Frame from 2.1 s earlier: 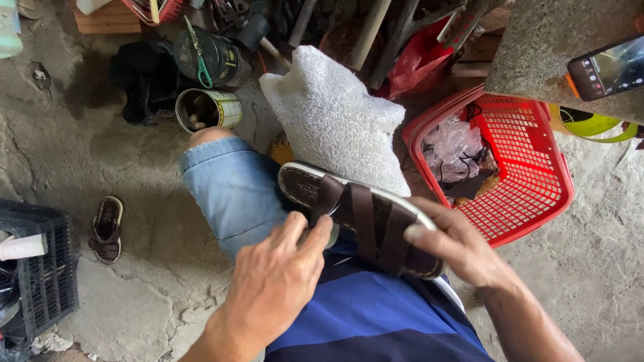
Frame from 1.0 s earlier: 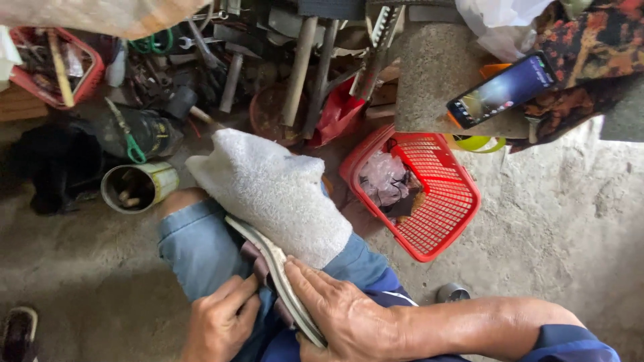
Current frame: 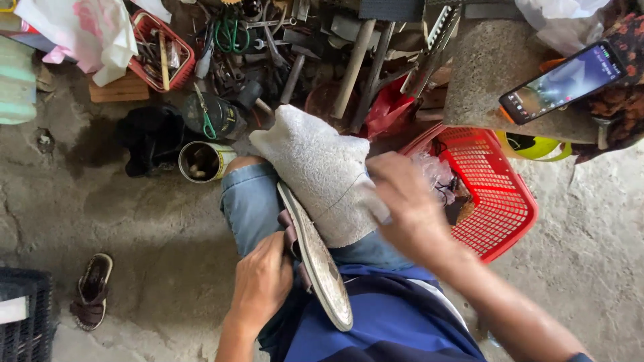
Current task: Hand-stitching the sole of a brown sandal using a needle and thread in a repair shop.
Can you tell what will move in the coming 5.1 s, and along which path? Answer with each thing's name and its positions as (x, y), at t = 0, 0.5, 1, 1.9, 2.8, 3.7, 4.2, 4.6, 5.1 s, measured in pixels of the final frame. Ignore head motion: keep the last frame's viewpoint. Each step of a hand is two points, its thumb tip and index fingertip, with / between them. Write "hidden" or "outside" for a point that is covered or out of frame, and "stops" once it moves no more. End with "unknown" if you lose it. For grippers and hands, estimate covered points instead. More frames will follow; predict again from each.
brown strapped sandal with white sole: (313, 255) (317, 256) (314, 243) (300, 248) (317, 262) (298, 257) (319, 241) stops
stitching awl needle: hidden hidden hidden hidden hidden (277, 274) (286, 249) (320, 264) (316, 258)
thin dark thread: (340, 197) (373, 211) hidden hidden hidden hidden hidden (257, 260) (256, 262)
left hand: (280, 257)/(285, 250) (291, 248)/(292, 250) (289, 233)/(289, 245) (264, 284)/(242, 311) (271, 267)/(266, 284) (273, 270)/(280, 282) (288, 245)/(277, 257) (310, 270)/(309, 250) (307, 262)/(297, 230)
right hand: (366, 197)/(361, 186) (343, 250)/(331, 250) (327, 231)/(318, 217) (329, 233)/(319, 232) (278, 243)/(279, 240) (298, 265)/(288, 216) (339, 236)/(364, 249) (343, 243)/(322, 223) (346, 241)/(306, 216)

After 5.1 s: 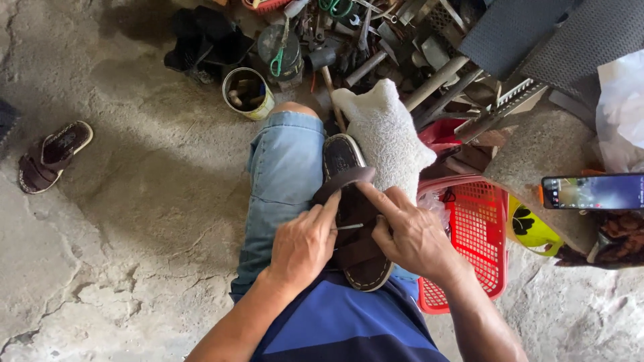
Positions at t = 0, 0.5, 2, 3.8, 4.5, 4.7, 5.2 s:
brown strapped sandal with white sole: (354, 212) (357, 211) (353, 211) (380, 220) (372, 216) (370, 231) (373, 219)
stitching awl needle: (343, 228) (350, 202) (335, 224) (372, 204) (343, 242) (344, 242) (351, 216)
thin dark thread: (285, 204) (279, 197) (277, 203) (301, 184) (300, 193) stops
left hand: (330, 228)/(339, 194) (338, 199)/(344, 193) (325, 225)/(323, 223) (373, 210)/(377, 211) (344, 236)/(355, 234) (335, 235)/(354, 229) (335, 245)/(344, 220)
right hand: (385, 225)/(361, 185) (385, 222)/(375, 174) (431, 237)/(443, 262) (432, 233)/(395, 221) (429, 245)/(417, 259) (413, 241)/(418, 268) (402, 255)/(394, 254)

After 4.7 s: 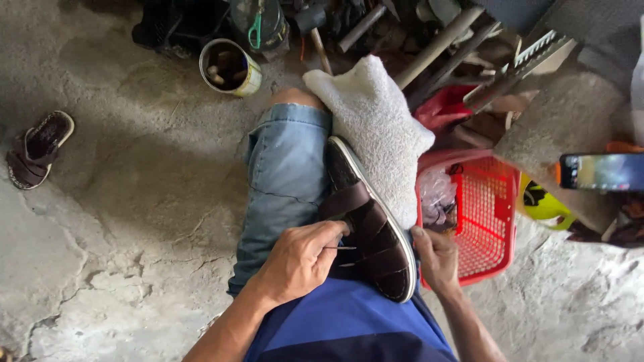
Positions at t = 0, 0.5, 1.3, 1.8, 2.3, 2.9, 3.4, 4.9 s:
brown strapped sandal with white sole: (370, 221) (372, 212) (372, 216) (371, 215) (376, 217) (360, 215) (364, 209) (356, 210)
stitching awl needle: (338, 247) (344, 222) (389, 214) (390, 209) (355, 218) hidden hidden hidden
thin dark thread: (285, 196) (286, 198) (313, 196) (318, 190) (302, 191) hidden hidden hidden
left hand: (329, 239)/(348, 232) (326, 256)/(336, 228) (363, 243)/(385, 215) (365, 242)/(386, 212) (333, 238)/(359, 216) (318, 221)/(340, 213) (325, 216)/(340, 210) (324, 215)/(339, 212)
right hand: (417, 232)/(422, 259) (403, 252)/(396, 248) (418, 247)/(402, 235) (417, 245)/(403, 237) (394, 272)/(402, 235) (374, 281)/(383, 214) (370, 273)/(380, 209) (362, 276)/(374, 215)

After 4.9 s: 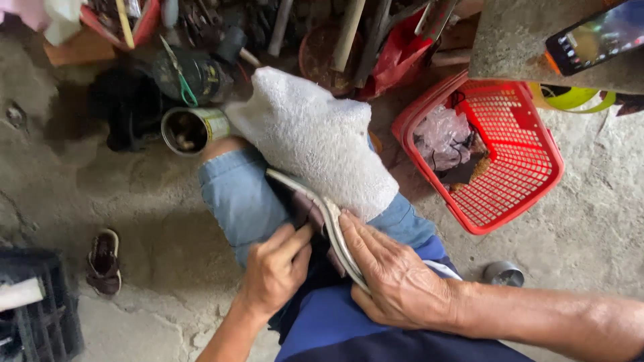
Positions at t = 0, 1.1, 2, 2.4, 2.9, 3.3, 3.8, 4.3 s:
brown strapped sandal with white sole: (324, 224) (324, 222) (327, 217) (326, 217) (349, 217) (353, 219) stops
stitching awl needle: hidden hidden hidden hidden (315, 244) (348, 253) (350, 228) (353, 222)
thin dark thread: hidden hidden hidden hidden (253, 247) (234, 268) (248, 252) (251, 247)
left hand: (302, 238)/(314, 229) (304, 246)/(320, 234) (313, 239)/(324, 231) (308, 238)/(323, 229) (303, 281)/(305, 250) (334, 291)/(343, 258) (339, 263)/(346, 230) (343, 260)/(349, 224)
right hand: (359, 282)/(339, 223) (366, 268)/(344, 216) (354, 256)/(346, 212) (356, 258)/(345, 211) (389, 247)/(374, 235) (406, 237)/(382, 227) (406, 238)/(388, 234) (405, 239)/(391, 237)

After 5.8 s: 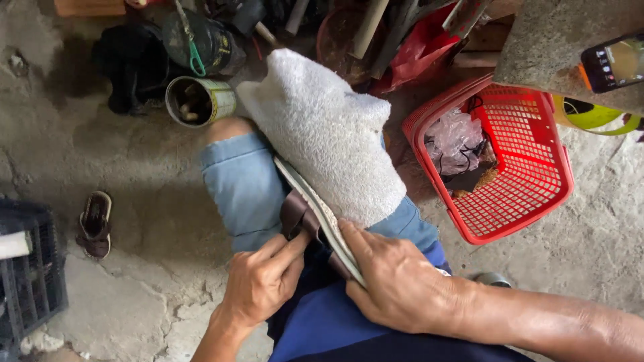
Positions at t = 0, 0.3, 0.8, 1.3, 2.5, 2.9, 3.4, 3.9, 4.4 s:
brown strapped sandal with white sole: (317, 221) (310, 218) (308, 222) (303, 247) (308, 238) (299, 250) (281, 246) (276, 252) (328, 237)
stitching awl needle: hidden hidden hidden hidden hidden (252, 248) (226, 269) (251, 263) (283, 254)
thin dark thread: hidden hidden hidden (346, 191) hidden hidden hidden (241, 239) (231, 252)
left hand: (294, 250)/(313, 230) (293, 238)/(307, 232) (289, 238)/(294, 242) (269, 248)/(273, 242) (290, 235)/(287, 244) (270, 242)/(247, 258) (247, 256)/(226, 285) (255, 278)/(259, 283) (284, 268)/(297, 284)
right hand: (348, 278)/(336, 225) (338, 278)/(334, 216) (316, 286)/(325, 223) (385, 176)/(397, 164) (335, 232)/(318, 205) (319, 229)/(307, 202) (322, 262)/(309, 259) (287, 329)/(289, 237) (369, 269)/(378, 276)

